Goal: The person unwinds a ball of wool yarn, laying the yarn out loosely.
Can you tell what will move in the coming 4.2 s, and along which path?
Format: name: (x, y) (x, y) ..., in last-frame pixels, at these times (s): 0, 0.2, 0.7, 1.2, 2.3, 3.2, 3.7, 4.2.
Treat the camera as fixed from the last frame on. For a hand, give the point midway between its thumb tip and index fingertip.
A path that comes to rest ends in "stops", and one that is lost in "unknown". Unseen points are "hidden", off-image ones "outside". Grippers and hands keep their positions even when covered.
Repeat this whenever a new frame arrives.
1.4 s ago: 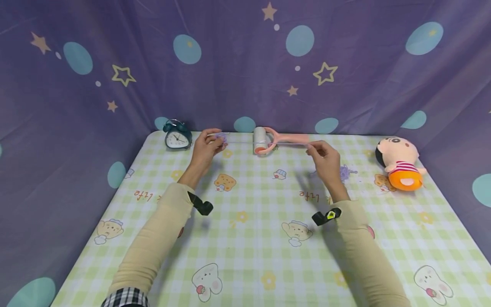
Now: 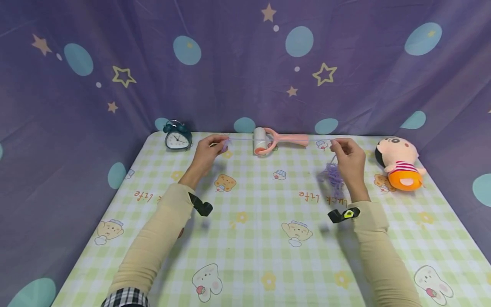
right hand: (328, 141) (335, 140) (349, 141) (357, 145) (349, 167) (329, 151) (290, 153) (258, 161)

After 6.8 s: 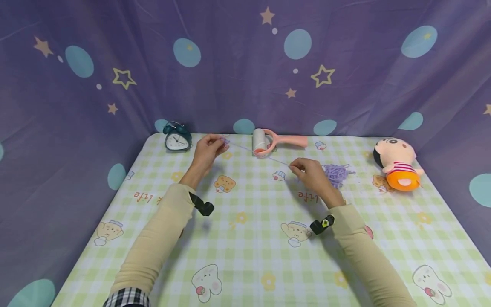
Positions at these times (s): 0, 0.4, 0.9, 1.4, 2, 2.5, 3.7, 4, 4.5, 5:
left hand: (219, 139) (221, 139) (226, 141) (222, 139) (212, 137) (214, 138) (225, 153) (224, 153) (226, 155) (228, 158)
right hand: (284, 167) (284, 167) (284, 166) (289, 164) (301, 161) (313, 155) (340, 140) (344, 141) (350, 147) (344, 162)

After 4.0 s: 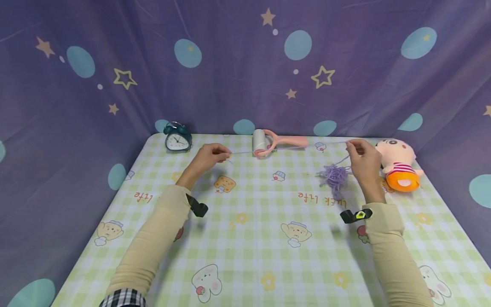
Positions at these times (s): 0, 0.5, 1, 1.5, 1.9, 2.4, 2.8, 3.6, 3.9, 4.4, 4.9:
left hand: (224, 153) (226, 155) (228, 158) (231, 159) (232, 157) (232, 154) (233, 154) (236, 154) (248, 161) (262, 169) (264, 173)
right hand: (344, 142) (350, 148) (344, 163) (340, 166) (334, 159) (292, 167) (286, 175) (301, 174) (319, 163) (334, 163) (338, 166)

